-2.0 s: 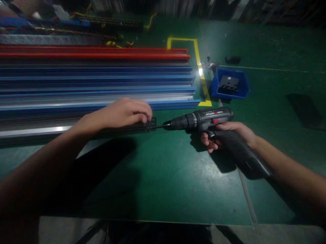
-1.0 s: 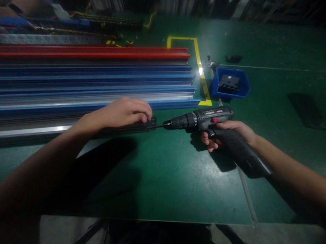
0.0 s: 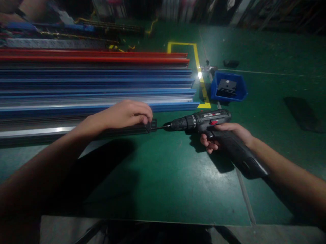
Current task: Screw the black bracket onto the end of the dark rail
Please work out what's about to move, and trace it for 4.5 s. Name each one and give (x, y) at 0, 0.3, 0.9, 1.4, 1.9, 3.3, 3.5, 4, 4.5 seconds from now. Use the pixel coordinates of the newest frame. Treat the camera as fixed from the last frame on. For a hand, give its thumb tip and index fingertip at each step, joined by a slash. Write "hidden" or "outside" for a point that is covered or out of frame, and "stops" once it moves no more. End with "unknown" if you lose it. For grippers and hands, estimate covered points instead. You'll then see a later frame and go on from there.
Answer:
right hand: (216, 126)/(204, 137) (216, 127)/(205, 137) (219, 137)/(204, 140) (218, 142)/(207, 142) (218, 142)/(206, 142) (218, 140)/(204, 142) stops

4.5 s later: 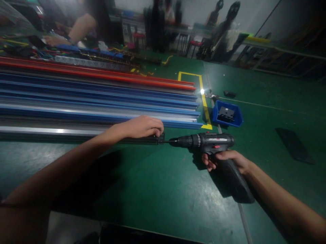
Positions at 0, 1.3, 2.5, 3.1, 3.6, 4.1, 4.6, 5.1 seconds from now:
left hand: (159, 132)/(159, 137) (159, 132)/(158, 136) (159, 132)/(159, 137) (160, 133)/(164, 131) (162, 130)/(162, 133) (162, 127)/(162, 131) stops

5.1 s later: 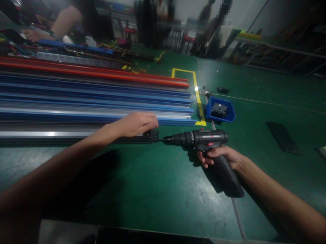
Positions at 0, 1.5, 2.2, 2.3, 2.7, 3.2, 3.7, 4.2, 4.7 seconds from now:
black cordless drill: (209, 148) (276, 132) (242, 145) (241, 145) (236, 146) (231, 145) (230, 143) (229, 143) (223, 147)
small screw: hidden (181, 137) hidden hidden hidden hidden hidden hidden (160, 121)
left hand: (157, 125)/(156, 130) (171, 126)/(169, 125) (182, 136)/(182, 139) (180, 135)/(179, 139) (176, 132)/(180, 137) (174, 131)/(178, 136) (175, 126)/(178, 130) (175, 128)/(173, 133) (157, 122)/(159, 121)
right hand: (209, 155)/(202, 157) (277, 147)/(265, 137) (247, 158)/(229, 149) (246, 159)/(228, 149) (241, 158)/(224, 149) (236, 157)/(220, 148) (234, 153)/(219, 145) (233, 154)/(218, 146) (224, 158)/(210, 151)

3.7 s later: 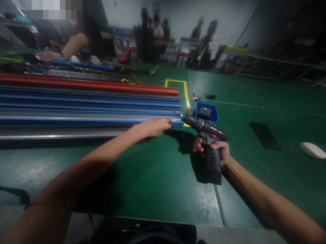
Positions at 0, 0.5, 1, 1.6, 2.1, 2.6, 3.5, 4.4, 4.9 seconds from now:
black cordless drill: (210, 138) (209, 138) (203, 142) (201, 144) (201, 145) (201, 145) (202, 145) (204, 142) (203, 143)
left hand: (165, 128)/(168, 131) (166, 130)/(165, 134) (147, 123)/(149, 122) (150, 123)/(148, 119) (151, 124)/(149, 122) (149, 126)/(148, 125) (151, 130)/(146, 117) (148, 136)/(139, 139) (149, 138)/(138, 142)
right hand: (213, 147)/(201, 141) (212, 148)/(201, 142) (204, 151)/(193, 146) (204, 153)/(192, 148) (206, 155)/(192, 152) (206, 155)/(192, 153) (207, 154)/(193, 152) (206, 150)/(193, 146) (204, 151)/(192, 148)

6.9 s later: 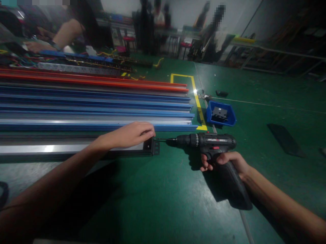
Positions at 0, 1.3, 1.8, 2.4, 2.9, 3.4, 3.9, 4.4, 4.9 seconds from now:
black cordless drill: (216, 152) (213, 141) (212, 147) stops
right hand: (220, 162)/(205, 158) (218, 148)/(204, 150) (217, 155)/(202, 153) (212, 149)/(203, 155) (213, 153)/(203, 155) stops

